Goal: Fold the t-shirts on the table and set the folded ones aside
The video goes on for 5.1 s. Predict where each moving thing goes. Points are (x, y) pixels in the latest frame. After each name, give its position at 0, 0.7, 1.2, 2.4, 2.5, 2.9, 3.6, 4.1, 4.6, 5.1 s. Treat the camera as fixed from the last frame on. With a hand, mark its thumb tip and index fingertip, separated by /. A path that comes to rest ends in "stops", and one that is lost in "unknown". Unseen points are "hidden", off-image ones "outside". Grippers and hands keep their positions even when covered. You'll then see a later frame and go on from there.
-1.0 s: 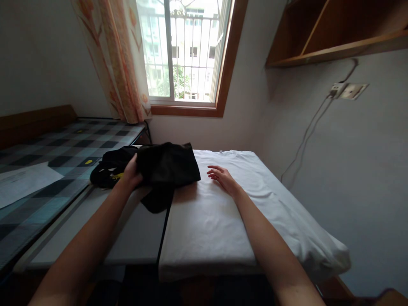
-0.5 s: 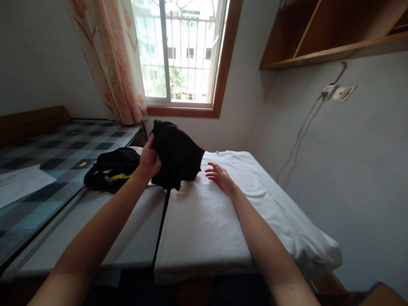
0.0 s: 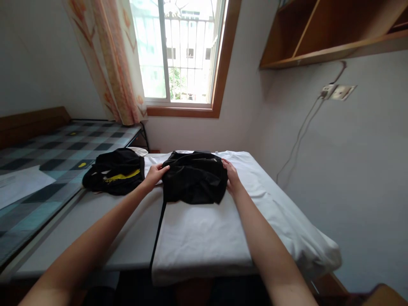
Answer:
black Nike t-shirt: (194, 178) (186, 179) (186, 179) (187, 179) (187, 179) (187, 179) (184, 183) (174, 190) (174, 198) (171, 206)
left hand: (172, 167)/(169, 167) (156, 169)/(156, 166) (170, 183)/(172, 177) (164, 178)/(163, 177) (164, 178)/(163, 177) (164, 179)/(163, 177) (163, 175)/(162, 169) (144, 166)/(152, 164) (167, 176)/(164, 171) (164, 199)/(172, 177)
right hand: (222, 160)/(219, 158) (218, 169)/(219, 163) (217, 169)/(218, 163) (207, 171)/(215, 156) (207, 171)/(215, 156) (207, 172)/(214, 157) (214, 172)/(221, 171) (227, 168)/(227, 167) (214, 175)/(220, 177) (196, 185)/(195, 180)

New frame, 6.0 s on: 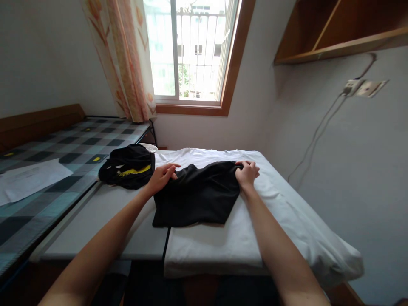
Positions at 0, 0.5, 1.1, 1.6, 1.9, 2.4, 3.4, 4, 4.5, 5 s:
black Nike t-shirt: (199, 196) (200, 196) (198, 196) (198, 198) (197, 199) (196, 198) (214, 140) (211, 182) (208, 182) (216, 166)
left hand: (178, 168)/(181, 168) (184, 185)/(182, 171) (174, 175)/(178, 170) (171, 178)/(181, 176) (180, 179)/(183, 168) (179, 181)/(174, 177) (179, 126)/(187, 118) (182, 183)/(188, 183) (182, 199)/(186, 193) (194, 156)/(194, 162)
right hand: (239, 169)/(236, 165) (227, 171)/(228, 162) (228, 168)/(229, 176) (227, 176)/(221, 170) (227, 174)/(224, 173) (224, 168)/(227, 172) (267, 125)/(266, 121) (245, 205)/(241, 196) (237, 195)/(236, 191) (237, 178)/(234, 172)

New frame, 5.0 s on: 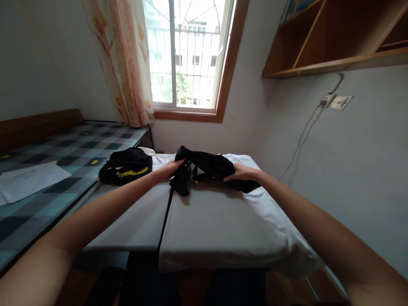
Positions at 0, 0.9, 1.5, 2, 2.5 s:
black Nike t-shirt: (207, 167) (237, 213) (222, 216) (218, 208) (223, 212)
left hand: (188, 158)/(188, 163) (183, 147)/(185, 144) (185, 171)/(182, 171) (180, 149)/(177, 147) (188, 159)/(187, 157)
right hand: (226, 178)/(224, 172) (269, 168)/(258, 163) (241, 177)/(248, 177) (250, 150)/(247, 149) (239, 155)/(240, 153)

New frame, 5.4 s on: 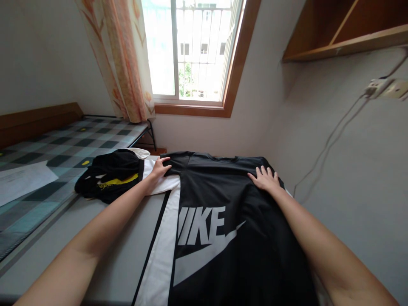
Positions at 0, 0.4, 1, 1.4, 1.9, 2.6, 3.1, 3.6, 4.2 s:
black Nike t-shirt: (233, 225) (231, 224) (231, 226) (231, 226) (232, 227) (237, 233) (239, 234) stops
left hand: (171, 166)/(171, 158) (172, 167)/(169, 159) (184, 202)/(181, 204) (185, 214)/(182, 210) (186, 274)/(191, 247) (166, 273)/(173, 251) (160, 282)/(169, 256) (187, 213)/(189, 203) (191, 211)/(192, 196)
right hand: (248, 173)/(257, 168) (247, 175)/(250, 168) (253, 199)/(253, 189) (286, 226)/(302, 241) (286, 241)/(286, 228) (332, 268)/(322, 260) (357, 299)/(339, 257) (266, 203)/(265, 190) (221, 186)/(225, 178)

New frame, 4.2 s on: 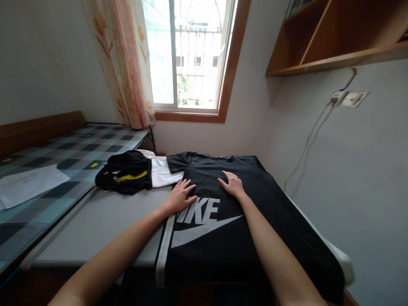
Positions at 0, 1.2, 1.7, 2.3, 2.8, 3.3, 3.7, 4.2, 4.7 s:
black t-shirt with yellow and white graphic: (126, 173) (129, 170) (140, 107) (220, 195) (216, 194) (210, 193) (208, 192) (214, 199) (206, 192)
left hand: (196, 197)/(195, 186) (129, 155)/(119, 149) (129, 74)/(117, 61) (196, 164)/(194, 168) (194, 153)/(198, 162) (177, 158)/(182, 164) (183, 172)/(182, 164) (208, 182)/(213, 174) (163, 152)/(162, 151)
right hand: (219, 178)/(222, 172) (221, 179)/(222, 175) (222, 178)/(222, 176) (238, 165)/(230, 162) (224, 176)/(218, 175) (227, 174)/(227, 173) (240, 166)/(240, 165) (227, 173)/(226, 167) (226, 176)/(226, 171)

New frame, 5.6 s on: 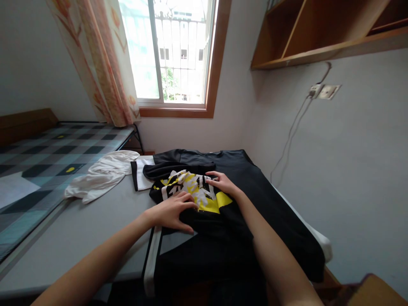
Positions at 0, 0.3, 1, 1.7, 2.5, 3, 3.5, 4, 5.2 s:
black t-shirt with yellow and white graphic: (198, 196) (198, 193) (191, 194) (179, 185) (183, 174) (182, 185) (182, 184) (186, 181) (187, 183)
left hand: (193, 229)/(198, 211) (182, 185)/(185, 187) (178, 184)/(180, 185) (151, 167)/(151, 166) (150, 166)/(150, 164) (160, 176)/(161, 168) (177, 200)/(180, 184) (144, 161)/(150, 163) (164, 175)/(167, 175)
right hand: (205, 182)/(204, 175) (207, 179)/(206, 173) (205, 183)/(201, 174) (200, 185)/(197, 181) (220, 165)/(217, 163) (220, 172)/(217, 166) (203, 195)/(202, 185) (226, 161)/(225, 165) (221, 165)/(221, 167)

